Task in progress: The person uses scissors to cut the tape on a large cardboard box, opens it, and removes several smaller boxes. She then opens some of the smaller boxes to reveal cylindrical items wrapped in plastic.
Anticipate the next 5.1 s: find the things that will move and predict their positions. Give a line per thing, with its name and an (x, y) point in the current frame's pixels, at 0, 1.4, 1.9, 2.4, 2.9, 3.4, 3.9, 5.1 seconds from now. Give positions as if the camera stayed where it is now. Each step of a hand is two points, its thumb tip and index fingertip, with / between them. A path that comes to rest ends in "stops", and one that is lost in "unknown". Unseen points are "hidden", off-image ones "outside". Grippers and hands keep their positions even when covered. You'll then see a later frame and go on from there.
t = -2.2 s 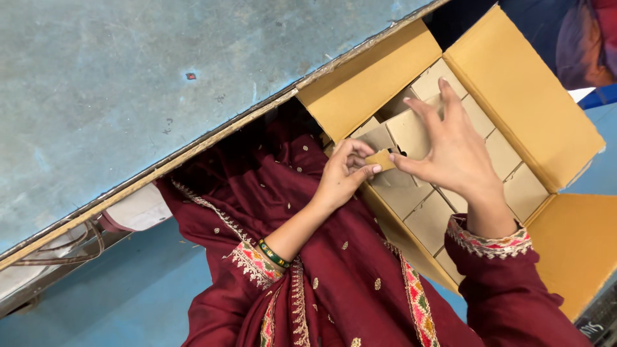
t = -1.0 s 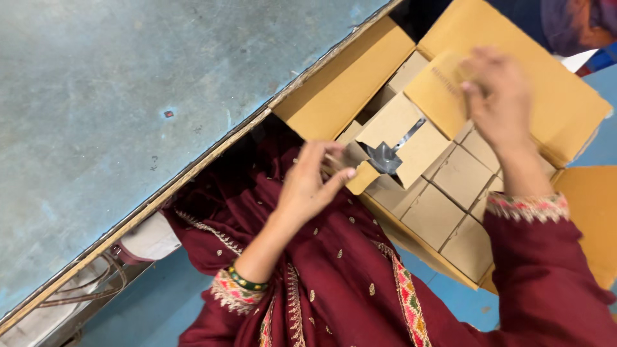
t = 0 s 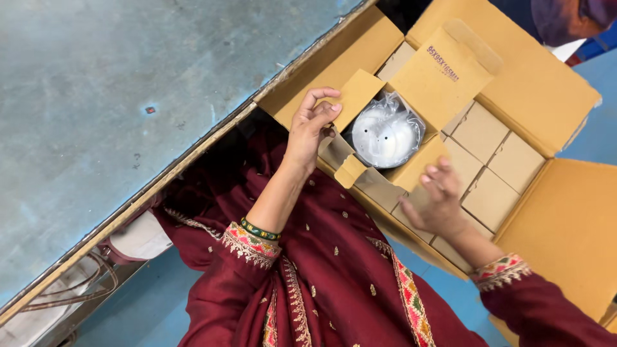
small brown cardboard box: (384, 137) (395, 126) stops
black metal cylinder: (384, 137) (384, 137) (384, 137) (384, 137) (384, 137) (384, 137) (384, 137) (377, 124)
clear plastic bag: (395, 120) (392, 110) (402, 103) (414, 86) (409, 92) (407, 100) (388, 110) (378, 106)
left hand: (338, 108)/(335, 97) (383, 141)/(387, 136) (359, 131)/(357, 110) (411, 112)/(410, 110) (407, 115)/(406, 112) (392, 127)/(391, 125) (394, 156)/(371, 145) (376, 166)/(368, 153)
right hand: (399, 194)/(422, 171) (411, 160)/(403, 153) (417, 185)/(411, 164) (443, 324)/(419, 301) (427, 342)/(409, 322) (447, 342)/(437, 322) (506, 231)/(510, 213) (377, 192)/(410, 116)

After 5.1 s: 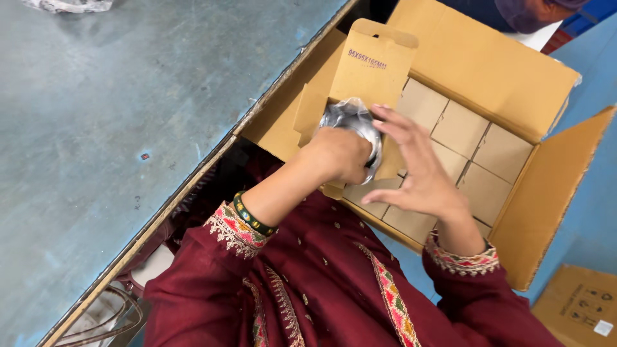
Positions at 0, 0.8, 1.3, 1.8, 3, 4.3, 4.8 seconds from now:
small brown cardboard box: (355, 140) (332, 117) (350, 131) (351, 129) (372, 153) (356, 142) (349, 140)
black metal cylinder: (351, 137) (293, 135) (70, 145) outside outside stops
clear plastic bag: (349, 120) (341, 141) (331, 130) (355, 123) (353, 169) (342, 166) (342, 166)
left hand: (364, 174)/(355, 163) (331, 155)/(316, 160) outside outside (357, 203)/(338, 181) (362, 191)/(350, 147) (354, 186)/(346, 152)
right hand: (363, 200)/(379, 126) (318, 156)/(343, 96) (346, 157)/(347, 146) (359, 143)/(370, 143) (401, 156)/(394, 129) (369, 133)/(375, 102) (402, 98)/(398, 79)

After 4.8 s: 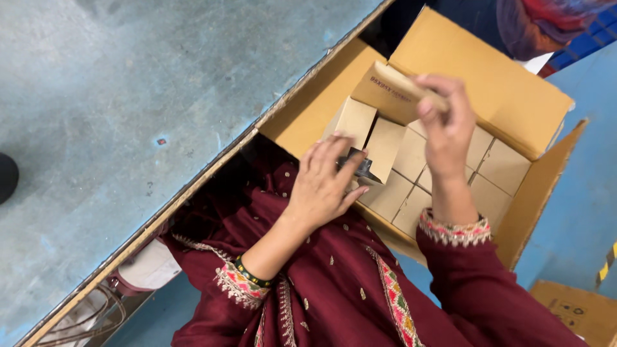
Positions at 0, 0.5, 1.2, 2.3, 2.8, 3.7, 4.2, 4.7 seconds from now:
small brown cardboard box: (366, 143) (366, 143) (365, 144) (363, 143) (323, 151) (120, 108) stops
small brown cardboard box: hidden hidden hidden hidden hidden (350, 159) (343, 159) (369, 129)
left hand: (364, 189)/(360, 155) (351, 200)/(344, 187) (350, 188)/(343, 180) (337, 168)/(318, 153) (204, 229)/(214, 217) (207, 232)/(216, 222) (208, 239)/(215, 230) (211, 235)/(217, 226)
right hand: (425, 106)/(419, 88) (366, 171)/(372, 158) (364, 176)/(356, 166) (366, 166)/(369, 150) (382, 138)/(381, 52) (349, 101)/(350, 98) (332, 177)/(348, 140) (359, 157)/(365, 108)

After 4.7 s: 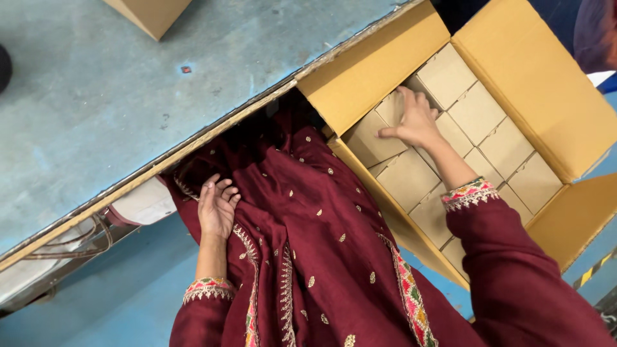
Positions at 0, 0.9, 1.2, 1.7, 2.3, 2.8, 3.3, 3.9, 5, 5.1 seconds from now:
small brown cardboard box: (398, 111) (360, 123) (361, 126) (354, 126) (356, 127) (364, 121) (360, 122) (373, 126) (366, 117) (366, 113)
left hand: (210, 184)/(218, 176) (259, 172)/(258, 162) (339, 126)/(320, 97) (342, 123)/(332, 97) (342, 145)/(332, 120) (338, 140)/(327, 131) (332, 138)/(326, 135) (345, 146)/(339, 140) (331, 160)/(322, 144) (330, 150)/(317, 129)
right hand: (379, 138)/(400, 88) (385, 157)/(361, 79) (379, 159)/(353, 86) (370, 162)/(338, 102) (370, 162)/(349, 107) (381, 160)/(357, 113) (366, 166)/(352, 126) (389, 162)/(373, 130) (426, 76)/(408, 60) (425, 75)/(407, 58)

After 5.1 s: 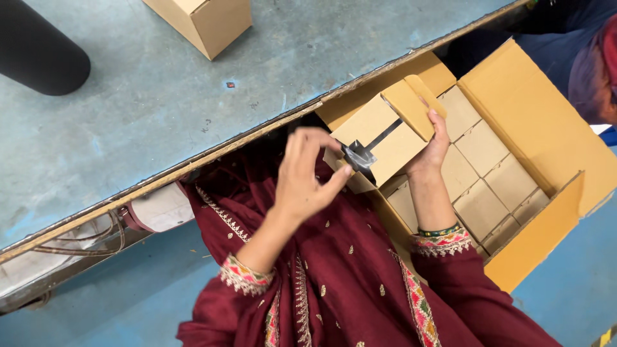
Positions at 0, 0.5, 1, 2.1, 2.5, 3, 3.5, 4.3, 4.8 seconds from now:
small brown cardboard box: (378, 143) (368, 146) (370, 144) (360, 142) (341, 150) (343, 155) (345, 150) (318, 151) (330, 155)
black metal cylinder: (361, 158) (353, 151) (356, 147) (357, 141) (341, 155) (343, 162) (337, 156) (312, 156) (306, 176)
clear plastic bag: (361, 156) (357, 131) (360, 130) (355, 122) (343, 133) (347, 153) (326, 130) (301, 145) (309, 184)
left hand: (345, 168)/(335, 147) (324, 114)/(329, 99) (368, 184)/(349, 143) (348, 154)/(356, 138) (366, 157)/(359, 157) (336, 167)/(349, 165) (298, 157)/(293, 151) (336, 183)/(322, 177) (320, 206)/(304, 202)
right hand: (434, 112)/(417, 97) (425, 113)/(410, 96) (423, 115)/(409, 99) (334, 179)/(343, 160) (344, 204)/(345, 196) (344, 188)/(361, 153) (343, 197)/(361, 158) (330, 187)/(350, 147) (368, 205)/(375, 121)

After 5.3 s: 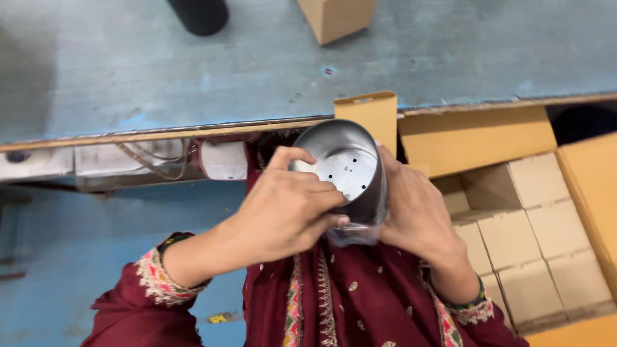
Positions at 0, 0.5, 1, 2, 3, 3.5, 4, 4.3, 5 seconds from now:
small brown cardboard box: (368, 149) (351, 178) (350, 180) (355, 203) (399, 211) (396, 217) (398, 209) stops
black metal cylinder: (339, 173) (175, 53) (209, 46) stops
clear plastic bag: (359, 224) (334, 185) (334, 185) (372, 194) hidden hidden hidden hidden hidden
left hand: (343, 222)/(332, 210) (194, 75)/(168, 67) (245, 75)/outside (392, 231)/(402, 219) (380, 253)/(383, 228) (373, 253)/(384, 230) (369, 264)/(366, 253) (375, 251)/(367, 237) (379, 234)/(362, 207)
right hand: (349, 225)/(381, 140) (376, 202)/(353, 188) (374, 207)/(352, 187) (362, 254)/(403, 182) (409, 195)/(450, 164) (415, 224)/(420, 185) (408, 237)/(398, 222) (402, 241)/(389, 227) (372, 248)/(389, 227)

